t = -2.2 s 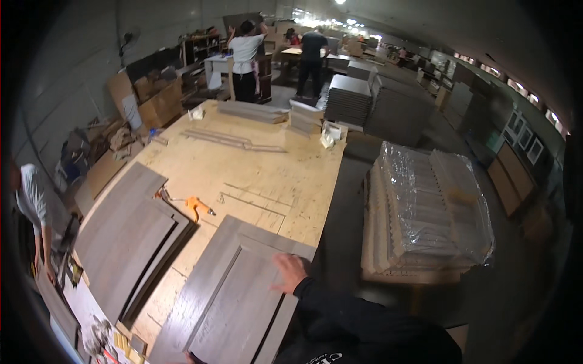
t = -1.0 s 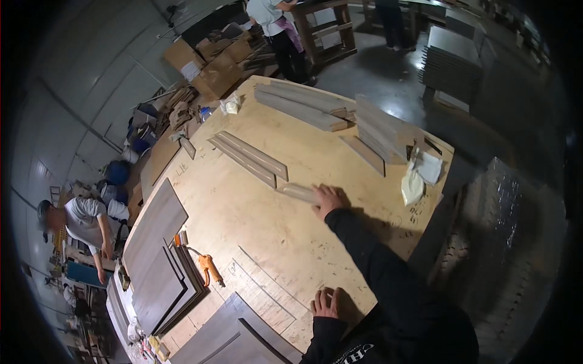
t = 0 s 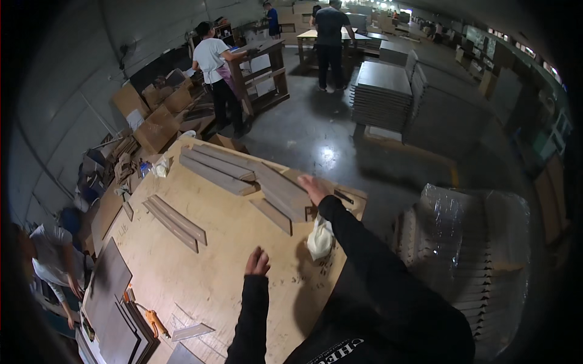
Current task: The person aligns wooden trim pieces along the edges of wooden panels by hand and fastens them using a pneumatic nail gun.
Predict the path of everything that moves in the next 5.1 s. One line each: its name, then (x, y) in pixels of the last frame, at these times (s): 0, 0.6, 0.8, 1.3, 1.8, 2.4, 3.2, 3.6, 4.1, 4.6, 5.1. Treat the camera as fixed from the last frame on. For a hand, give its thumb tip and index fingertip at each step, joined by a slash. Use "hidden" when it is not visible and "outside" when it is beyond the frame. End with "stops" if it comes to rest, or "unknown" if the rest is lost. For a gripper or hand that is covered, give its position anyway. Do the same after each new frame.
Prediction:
bunch of short mitered trim pieces: (284, 187) (273, 205) (260, 239) (227, 288) (227, 280) (235, 277) (232, 277) (234, 274) (226, 269) (227, 276) (234, 274)
left hand: (265, 254)/(259, 247) (273, 225)/(284, 222) (267, 259)/(269, 254) (237, 306)/(223, 310) (260, 287)/(238, 285) (243, 303)/(221, 302) (252, 299)/(237, 289) (253, 294)/(233, 287) (265, 284)/(244, 276) (262, 306)/(236, 298) (279, 288)/(254, 278)
right hand: (299, 178)/(303, 174) (282, 215)/(285, 206) (260, 246)/(265, 226) (255, 289)/(238, 271) (254, 279)/(237, 263) (260, 273)/(241, 253) stops

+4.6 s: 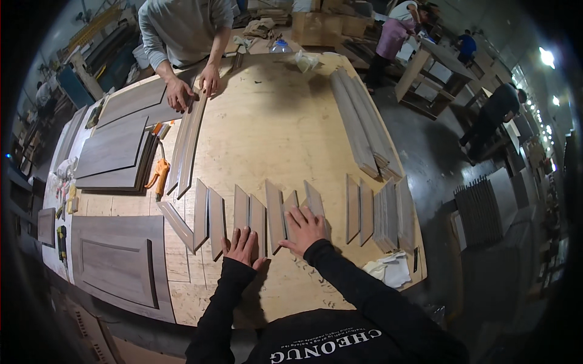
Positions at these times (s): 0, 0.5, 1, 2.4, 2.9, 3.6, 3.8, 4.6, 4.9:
grey framed cabinet door: (117, 271) (117, 271) (117, 271) (117, 271) (117, 271) (117, 271) (117, 271) (101, 268) (102, 270)
bunch of short mitered trim pieces: (273, 214) (280, 219) (268, 221) (261, 220) (260, 213) stops
short mitered trim piece with glue: (177, 226) (177, 226) (177, 226) (187, 223) (188, 239) stops
short mitered trim piece: (366, 212) (366, 212) (348, 201) (330, 199) (329, 208) stops
left hand: (266, 259)/(253, 232) (296, 262)/(287, 234) (307, 270)/(300, 239) (195, 240)/(181, 231) (215, 295)/(194, 285) (186, 339)/(179, 335) (166, 362)/(161, 359) (102, 280)/(97, 273) (98, 270)/(95, 262)
right hand: (284, 241)/(292, 212) (299, 237)/(309, 209) (319, 227)/(339, 203) (300, 227)/(317, 201) (292, 246)/(294, 239) (212, 289)/(215, 284) (185, 281)/(186, 268) (177, 279)/(179, 268) (180, 265)/(194, 263)

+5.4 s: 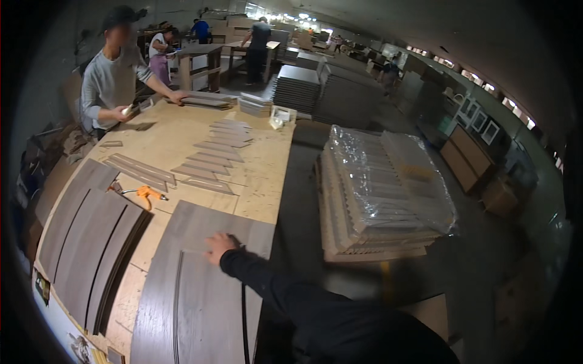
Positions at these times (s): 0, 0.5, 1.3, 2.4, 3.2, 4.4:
grey framed cabinet door: (211, 309) (208, 315) outside outside stops
left hand: (191, 324)/(180, 322) (211, 350)/(201, 350) outside outside stops
right hand: (207, 253)/(209, 240) (198, 263)/(197, 247) outside outside outside outside

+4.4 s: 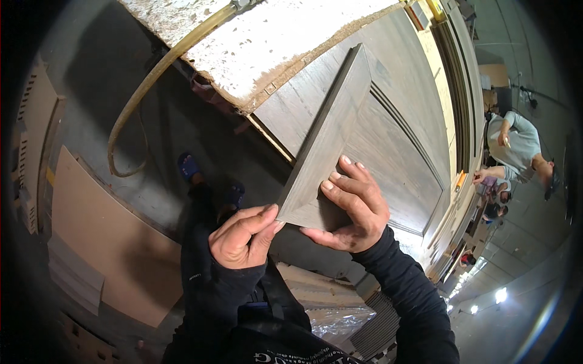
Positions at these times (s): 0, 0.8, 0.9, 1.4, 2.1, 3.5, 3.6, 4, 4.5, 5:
grey framed cabinet door: (383, 155) (376, 154) (376, 153) (376, 153) (381, 156) (388, 171) (393, 170) (389, 173) (385, 164) (385, 161)
yellow pneumatic nail gun: outside outside outside outside outside outside outside (209, 10) (174, 242) (196, 241)
left hand: (274, 222)/(273, 209) (272, 219)/(273, 207) (271, 219)/(272, 208) (278, 220)/(275, 208) (267, 219)/(272, 209) outside outside (167, 50)/outside (146, 277)/(187, 211) (147, 267)/(206, 212)
right hand: (307, 227)/(326, 184) (307, 226)/(334, 200) (307, 226)/(334, 201) (306, 221)/(330, 190) (305, 226)/(321, 189) (295, 224)/(302, 183) (297, 222)/(304, 183) (299, 227)/(304, 184) (311, 237)/(322, 194) (313, 243)/(325, 198)

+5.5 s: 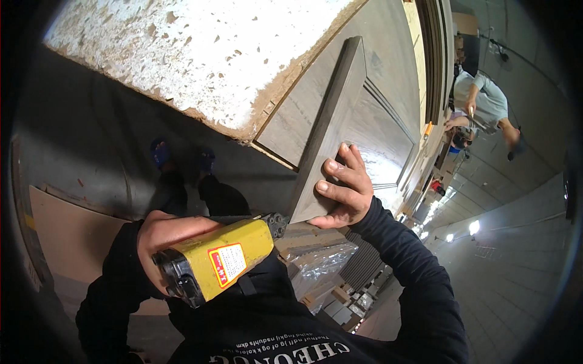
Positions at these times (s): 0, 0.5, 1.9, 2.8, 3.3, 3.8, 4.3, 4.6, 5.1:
grey framed cabinet door: (372, 141) (374, 146) (356, 147) (354, 135) (352, 143) (348, 148) (345, 144) (375, 169) (375, 166)
yellow pneumatic nail gun: (219, 258) (216, 249) outside stops
left hand: (191, 289)/(220, 231) (203, 285)/(211, 231) (351, 104)/(376, 60) (246, 230)/(240, 200) (264, 232)/(246, 204) (272, 242)/(256, 217) (271, 241)/(262, 214) (294, 220)/(286, 196) (289, 228)/(279, 209)
right hand: (311, 221)/(317, 182) (311, 215)/(314, 180) (314, 219)/(315, 213) (281, 232)/(297, 211) (283, 235)/(297, 211) (376, 184)/(383, 176) (343, 216)/(334, 206) (346, 226)/(375, 211) (300, 233)/(328, 198)

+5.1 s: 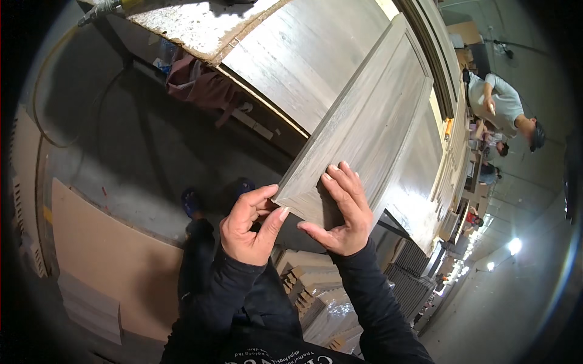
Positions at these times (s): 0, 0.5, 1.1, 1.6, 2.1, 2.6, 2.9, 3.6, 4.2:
grey framed cabinet door: (373, 132) (374, 131) (374, 128) (373, 128) (376, 129) (376, 121) (373, 123) (380, 108) (377, 119)
yellow pneumatic nail gun: (146, 3) (146, 3) (146, 3) (146, 3) (146, 3) (146, 3) (146, 3) (146, 3) (182, 75)
left hand: (283, 211)/(271, 188) (275, 210)/(269, 192) (275, 209)/(268, 195) (277, 206)/(267, 194) (278, 208)/(269, 197) (282, 206)/(274, 201) (270, 197)/(271, 197) (251, 182)/(235, 167) (167, 93)/(186, 43)
right hand: (301, 225)/(327, 176) (302, 218)/(321, 178) (302, 219)/(323, 180) (303, 217)/(321, 181) (303, 218)/(322, 179) (305, 222)/(317, 168) (305, 223)/(317, 171) (295, 224)/(302, 176) (294, 230)/(297, 183)

